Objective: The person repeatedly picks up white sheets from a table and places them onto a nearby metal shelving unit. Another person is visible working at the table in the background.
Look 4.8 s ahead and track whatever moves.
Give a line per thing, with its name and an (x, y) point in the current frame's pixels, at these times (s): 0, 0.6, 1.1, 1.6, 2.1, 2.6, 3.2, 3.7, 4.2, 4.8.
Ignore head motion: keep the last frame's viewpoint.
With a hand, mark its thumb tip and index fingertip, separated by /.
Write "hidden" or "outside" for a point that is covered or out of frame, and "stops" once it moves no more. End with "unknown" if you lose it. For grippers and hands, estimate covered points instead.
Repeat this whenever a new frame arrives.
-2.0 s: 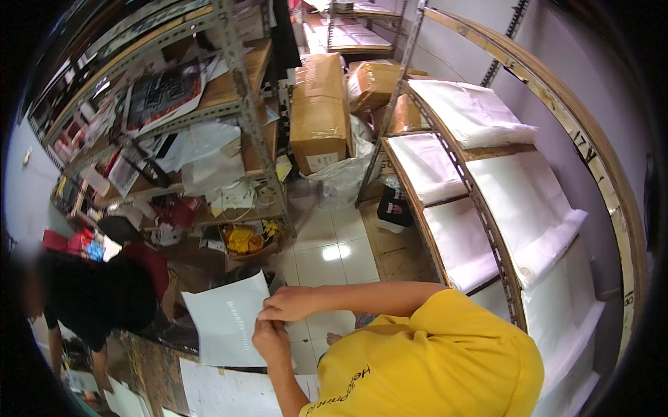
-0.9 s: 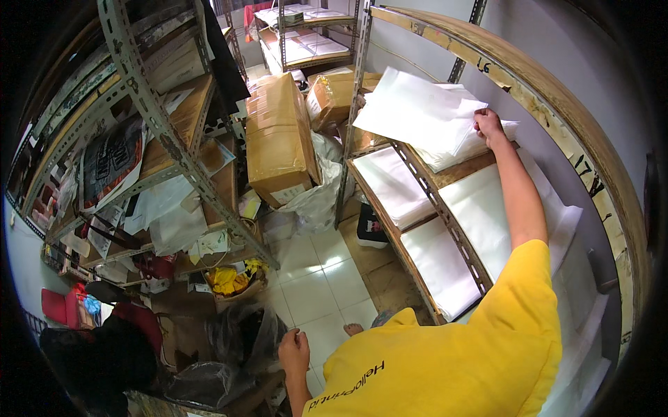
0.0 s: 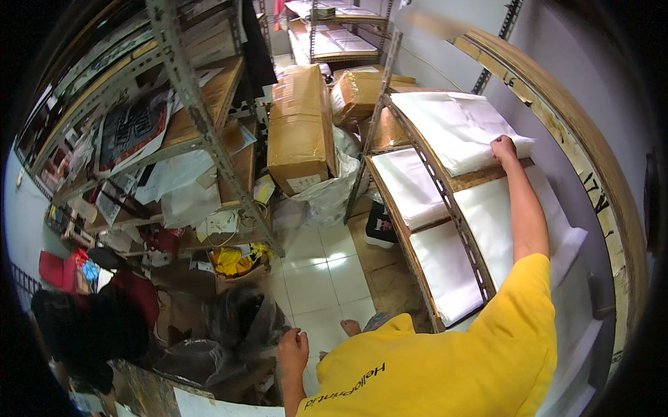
white printed plastic sheet: hidden hidden hidden hidden hidden hidden hidden outside outside (288, 327)
left hand: (303, 334)/(299, 330) (264, 368)/(259, 364) outside outside outside outside outside outside (229, 408)/(231, 411) (327, 358)/(322, 350)
right hand: (494, 144)/(495, 145) (360, 145)/(363, 142) (330, 319)/(322, 312) (335, 312)/(327, 304) (340, 320)/(331, 309) (335, 319)/(326, 310) (341, 325)/(332, 315) (340, 320)/(331, 312) (262, 370)/(249, 356) (328, 317)/(323, 313)

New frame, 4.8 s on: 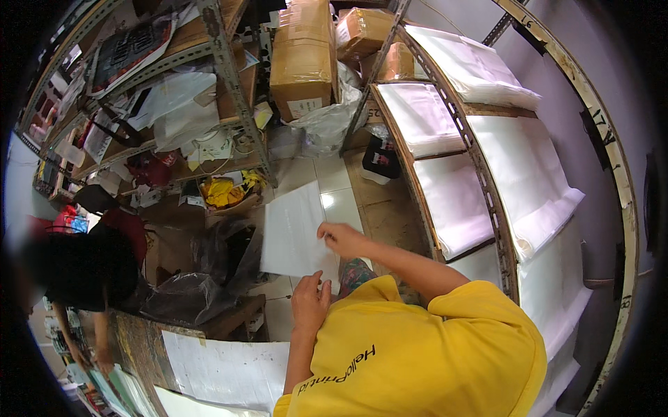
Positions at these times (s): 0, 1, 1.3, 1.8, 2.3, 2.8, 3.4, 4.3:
white printed plastic sheet: (295, 231) (440, 112) (444, 126) (437, 124) hidden hidden (420, 116) (420, 116)
white printed plastic sheet: hidden hidden hidden hidden (155, 404) (165, 415) (162, 411) (169, 343)
left hand: (326, 283)/(320, 274) (347, 315)/(346, 320) (337, 301)/(337, 303) (338, 297)/(336, 300) (293, 289)/(287, 283) outside (199, 411)/(200, 411) (188, 315)/(185, 313)
right hand: (326, 238)/(321, 234) (484, 123)/(485, 125) (498, 137)/(498, 142) (496, 140)/(500, 144) (370, 159)/(367, 156) (288, 227)/(284, 225) (290, 254)/(288, 253) (260, 291)/(259, 282)

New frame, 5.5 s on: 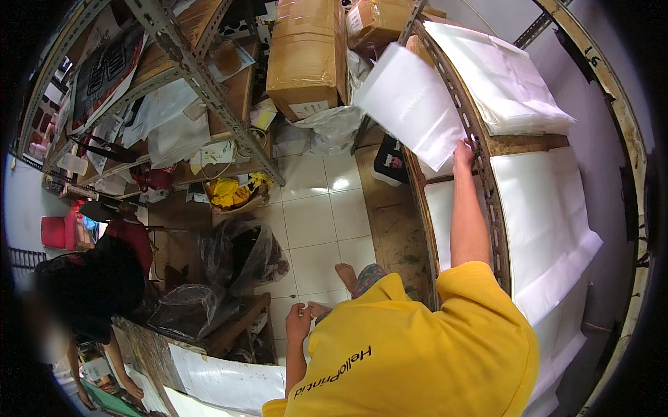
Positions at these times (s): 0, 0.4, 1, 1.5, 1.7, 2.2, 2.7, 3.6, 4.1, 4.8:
white printed plastic sheet: (409, 104) (429, 124) (431, 126) (445, 132) stops
left hand: (307, 308)/(303, 306) (300, 305)/(295, 302) (306, 311)/(301, 309) (314, 307)/(309, 303) (308, 313)/(300, 304) outside/(242, 415) outside outside outside outside
right hand: (458, 139)/(460, 137) (459, 150)/(461, 150) (460, 157)/(463, 159) (408, 177)/(409, 174) (373, 232)/(376, 232) (337, 273)/(332, 262) (343, 280)/(341, 272) (343, 332)/(345, 323) (336, 315)/(337, 310) (331, 315)/(332, 308)

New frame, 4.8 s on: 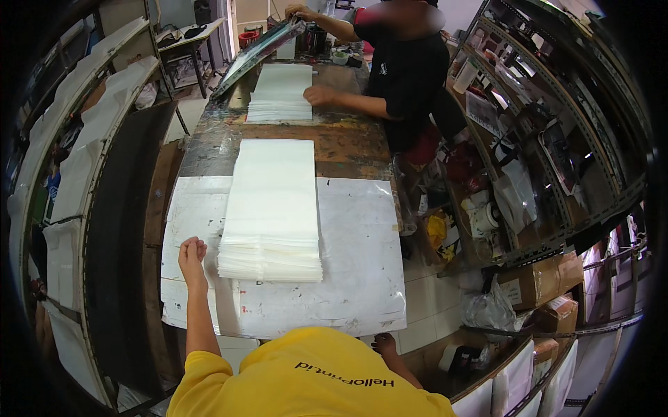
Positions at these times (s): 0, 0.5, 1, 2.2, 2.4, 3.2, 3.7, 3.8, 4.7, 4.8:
white printed plastic sheet: (283, 83) (283, 83) (275, 158) (432, 275) (451, 314) (487, 382) outside outside (464, 415) (464, 415)
left hand: (191, 241)/(196, 239) (237, 206)/(234, 195) (243, 191)/(245, 184) (401, 327)/(401, 325) (403, 356)/(405, 353) (368, 304)/(375, 297) (379, 308)/(381, 297) (380, 308)/(383, 297) (364, 310)/(375, 303) (372, 315)/(383, 306)
right hand: (375, 335)/(377, 335) (375, 343)/(377, 341) (381, 348)/(382, 347) (410, 332)/(416, 322) (421, 358)/(424, 353) outside outside outside outside outside

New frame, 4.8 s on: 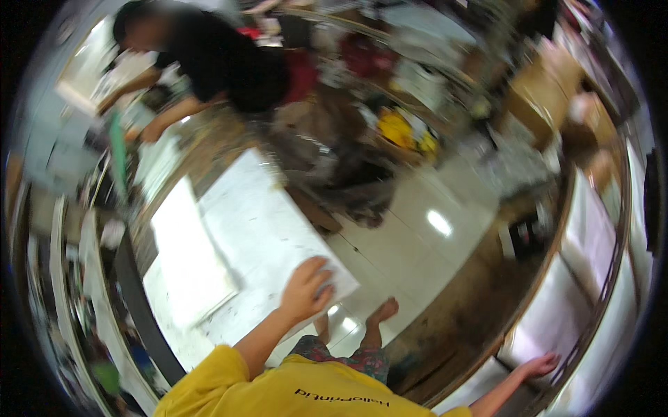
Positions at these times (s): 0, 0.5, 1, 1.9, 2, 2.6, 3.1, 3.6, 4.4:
white printed plastic sheet: hidden (127, 232) (166, 226) (168, 214) (187, 224) (415, 347) (528, 299) (553, 303) (544, 332)
left hand: (326, 289)/(327, 274) (198, 293)/(194, 283) (172, 266)/(172, 260) (184, 240)/(185, 236) (221, 256)/(222, 252) (368, 378)/(380, 374) (340, 332)/(347, 325) (348, 332)/(356, 327) (275, 323)/(276, 313)
right hand: (555, 347)/(561, 345) (422, 298)/(428, 290) (421, 318)/(423, 314) (321, 328)/(330, 311) (292, 331)/(306, 307) (442, 362)/(447, 356) (541, 289)/(546, 286) (539, 343)/(531, 341) (549, 336)/(550, 335)

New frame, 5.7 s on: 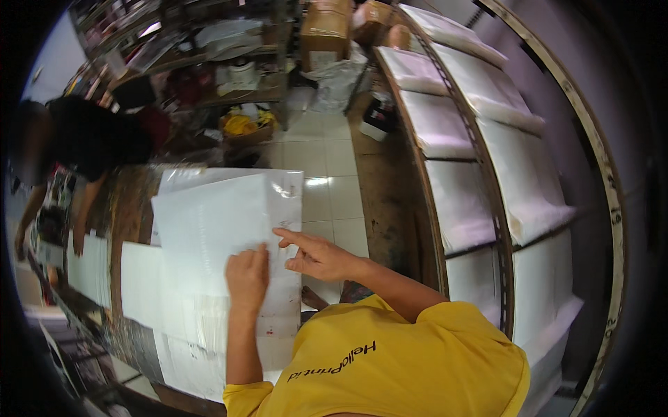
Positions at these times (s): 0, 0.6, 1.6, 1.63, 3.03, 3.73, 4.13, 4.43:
white printed plastic sheet: (212, 238) (387, 226) (472, 207) (472, 208) (464, 215) stops
white printed plastic sheet: hidden hidden hidden hidden hidden (134, 295) (158, 301) (286, 293)
left hand: (261, 257)/(262, 248) (314, 269)/(311, 254) (282, 284)/(278, 270) (282, 284)/(278, 270) (312, 277)/(306, 261) (161, 333)/(156, 331) (193, 324)/(193, 320) (329, 347)/(333, 343)
right hand: (292, 259)/(281, 233) (414, 227)/(415, 222) (524, 231)/(526, 236) (524, 231)/(527, 236) (516, 225)/(520, 223) (360, 272)/(357, 265) (313, 319)/(310, 311) (340, 317)/(346, 309)

